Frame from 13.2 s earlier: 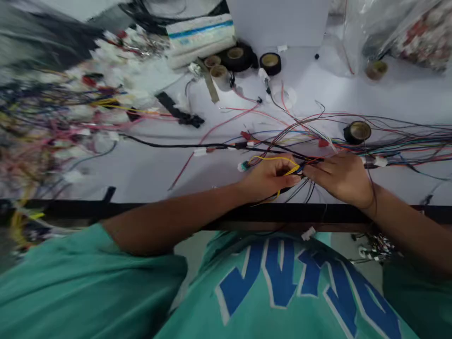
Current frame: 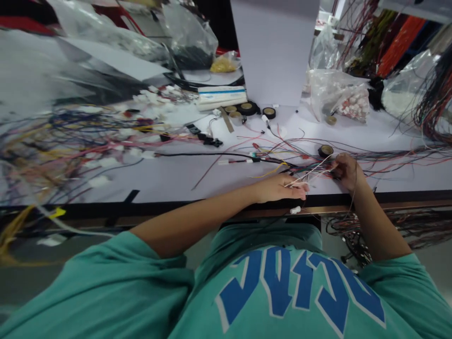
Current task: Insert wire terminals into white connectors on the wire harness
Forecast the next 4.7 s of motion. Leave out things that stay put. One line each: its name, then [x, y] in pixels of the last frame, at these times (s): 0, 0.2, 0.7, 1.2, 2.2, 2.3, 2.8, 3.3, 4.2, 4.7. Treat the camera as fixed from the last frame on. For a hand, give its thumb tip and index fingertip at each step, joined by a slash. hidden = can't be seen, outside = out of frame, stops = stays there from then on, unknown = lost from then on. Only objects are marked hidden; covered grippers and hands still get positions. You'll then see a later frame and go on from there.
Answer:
multicolored wire harness with connectors: [300, 168] [299, 169] [296, 169] [288, 168] [285, 163] [284, 163] [283, 163] [282, 162] [282, 162] [286, 166]
left hand: [306, 199]/[302, 202] [298, 178]/[295, 181] [291, 187]/[293, 185] [242, 199]/[262, 207] [257, 152]/[255, 148] [258, 152]/[256, 148] [258, 153]/[255, 149] [258, 152]/[254, 152] [255, 150]/[256, 150] [250, 150]/[248, 147]
right hand: [337, 158]/[339, 162] [313, 173]/[316, 173] [334, 129]/[331, 140] [255, 154]/[255, 160] [267, 152]/[268, 156] [267, 152]/[268, 156] [267, 151]/[267, 156] [262, 152]/[263, 160] [261, 149]/[262, 157] [261, 160]/[266, 155]

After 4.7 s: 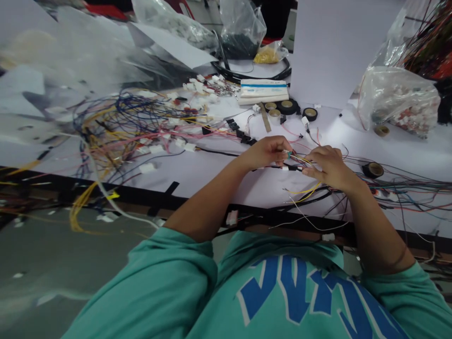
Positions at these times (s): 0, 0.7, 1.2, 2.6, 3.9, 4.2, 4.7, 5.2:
left hand: [291, 158]/[288, 154] [282, 159]/[284, 158] [306, 185]/[297, 190] [287, 180]/[284, 182] [292, 173]/[289, 175] [290, 172]/[292, 171] [291, 171]/[293, 168] [293, 167]/[296, 164]
right hand: [299, 171]/[303, 164] [304, 177]/[316, 179] [308, 178]/[308, 178] [336, 141]/[338, 143] [347, 136]/[348, 140] [366, 127]/[369, 133] [424, 233]/[413, 238] outside

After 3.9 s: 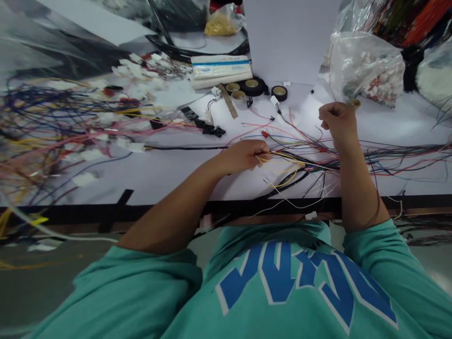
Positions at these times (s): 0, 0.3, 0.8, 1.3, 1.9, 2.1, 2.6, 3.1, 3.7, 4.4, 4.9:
left hand: [266, 159]/[265, 162] [265, 159]/[267, 157] [266, 157]/[269, 154] [268, 152]/[271, 150] [269, 148]/[267, 150] [267, 150]/[267, 149] [266, 149]/[268, 149] [267, 155]/[265, 152] [266, 142]/[268, 145] [265, 139]/[267, 141] [262, 138]/[259, 140]
right hand: [319, 112]/[321, 116] [336, 99]/[339, 105] [392, 195]/[384, 201] [420, 209]/[433, 208] [276, 217]/[257, 211] [259, 213]/[245, 206] [261, 215]/[242, 211] [308, 194]/[300, 189] [344, 163]/[338, 162] [329, 160]/[321, 158] [322, 168]/[318, 170]

